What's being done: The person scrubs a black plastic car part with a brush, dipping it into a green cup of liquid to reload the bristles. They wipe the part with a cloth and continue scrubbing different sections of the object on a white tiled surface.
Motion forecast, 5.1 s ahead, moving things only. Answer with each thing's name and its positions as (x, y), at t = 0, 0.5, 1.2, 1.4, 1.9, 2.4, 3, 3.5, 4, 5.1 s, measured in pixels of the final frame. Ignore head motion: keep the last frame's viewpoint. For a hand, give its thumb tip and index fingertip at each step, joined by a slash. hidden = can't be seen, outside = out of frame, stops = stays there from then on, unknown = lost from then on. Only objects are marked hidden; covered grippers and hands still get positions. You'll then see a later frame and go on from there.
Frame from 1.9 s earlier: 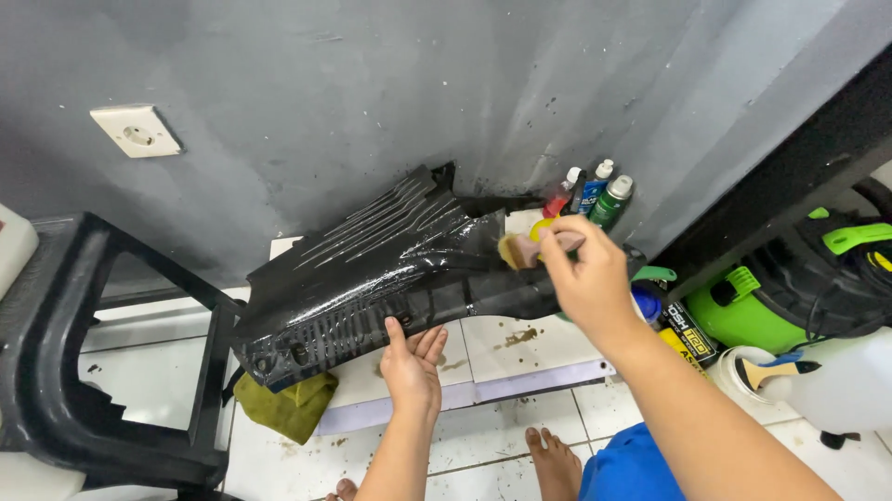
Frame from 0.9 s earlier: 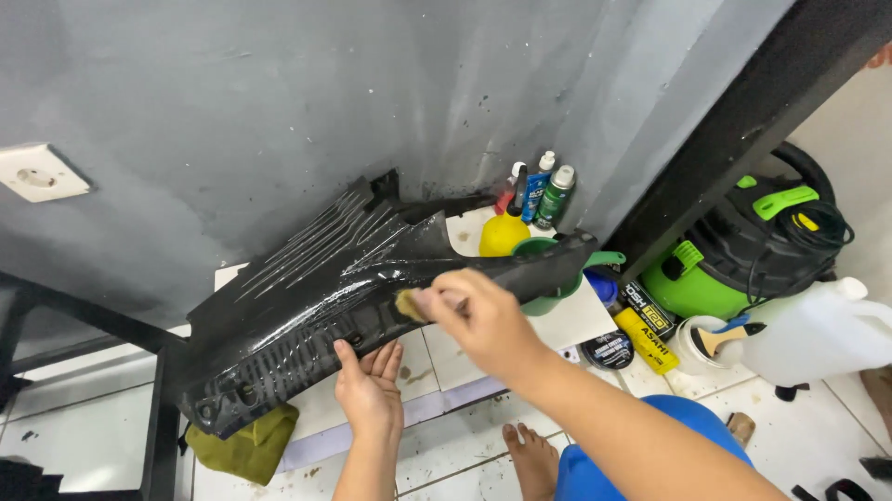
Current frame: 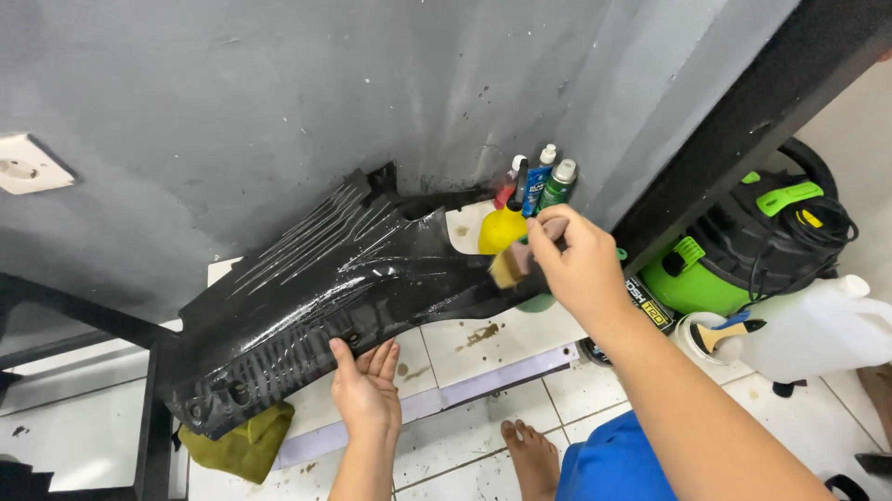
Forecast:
pink-handled paintbrush: (524, 253) (490, 263) (548, 251) (525, 264) (581, 240) (578, 251) (609, 239) (604, 237) (607, 237) (574, 259)
left hand: (332, 343)/(358, 344) (326, 343)/(348, 343) (328, 346)/(356, 348) (325, 345)/(348, 346) (324, 345)/(348, 347) (322, 345)/(345, 350) (314, 346)/(351, 351) (315, 347)/(354, 347) (318, 348)/(353, 348) (308, 331)/(340, 321)
right hand: (532, 228)/(533, 238) (510, 245)/(506, 252) (551, 230)/(551, 238) (521, 256)/(519, 267) (566, 238)/(566, 243) (590, 228)/(588, 235) (630, 208)/(631, 216) (602, 220)/(600, 232) (608, 217)/(608, 225) (604, 240)/(602, 241)

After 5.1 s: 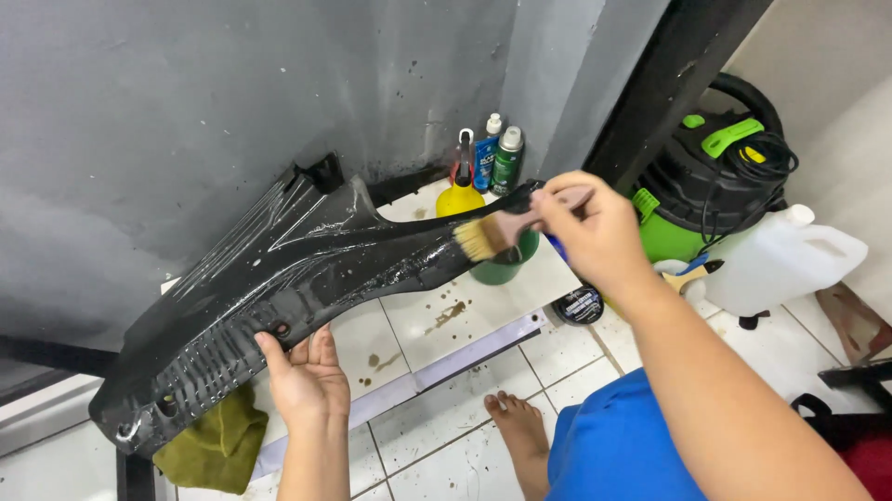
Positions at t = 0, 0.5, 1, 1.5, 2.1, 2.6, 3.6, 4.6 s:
black plastic vehicle panel: (286, 274) (296, 278) (310, 286) (302, 289) (294, 284) (284, 291) (299, 298) (308, 296)
pink-handled paintbrush: (510, 225) (427, 299) (400, 306) (415, 262) (355, 278) (348, 253) (293, 349) (408, 235)
left hand: (259, 336)/(294, 321) (284, 340)/(319, 333) (302, 342)/(335, 333) (301, 340)/(341, 330) (297, 338)/(337, 330) (295, 339)/(332, 332) (331, 352)/(355, 351) (320, 362)/(346, 352)
right hand: (536, 203)/(535, 204) (423, 317)/(425, 313) (392, 322)/(389, 318) (411, 260)/(411, 261) (353, 275)/(358, 276) (357, 248)/(357, 253) (306, 344)/(309, 341) (412, 245)/(411, 246)

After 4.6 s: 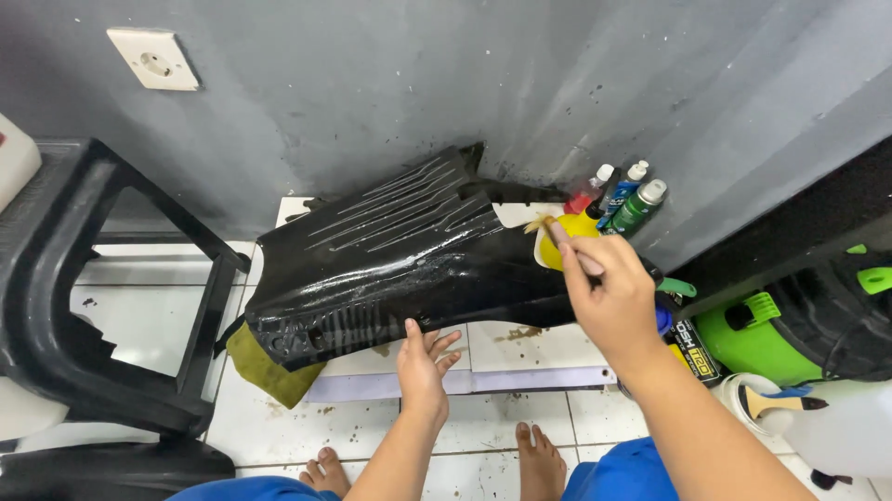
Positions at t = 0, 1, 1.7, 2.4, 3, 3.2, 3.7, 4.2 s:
black plastic vehicle panel: (421, 259) (417, 261) (414, 278) (401, 294) stops
pink-handled paintbrush: (563, 242) (435, 289) (475, 293) (440, 339) (434, 312) (427, 312) (376, 335) (382, 353)
left hand: (406, 322)/(424, 324) (411, 323)/(438, 329) (405, 348)/(428, 346) (397, 369)/(417, 363) (429, 357)/(462, 376) (404, 306)/(452, 337) (374, 356)/(367, 374) (374, 368)/(374, 383)
right hand: (563, 253)/(560, 253) (445, 293)/(441, 290) (487, 287)/(489, 286) (443, 334)/(443, 332) (427, 317)/(424, 311) (421, 328)/(417, 320) (489, 324)/(489, 287) (496, 343)/(504, 350)

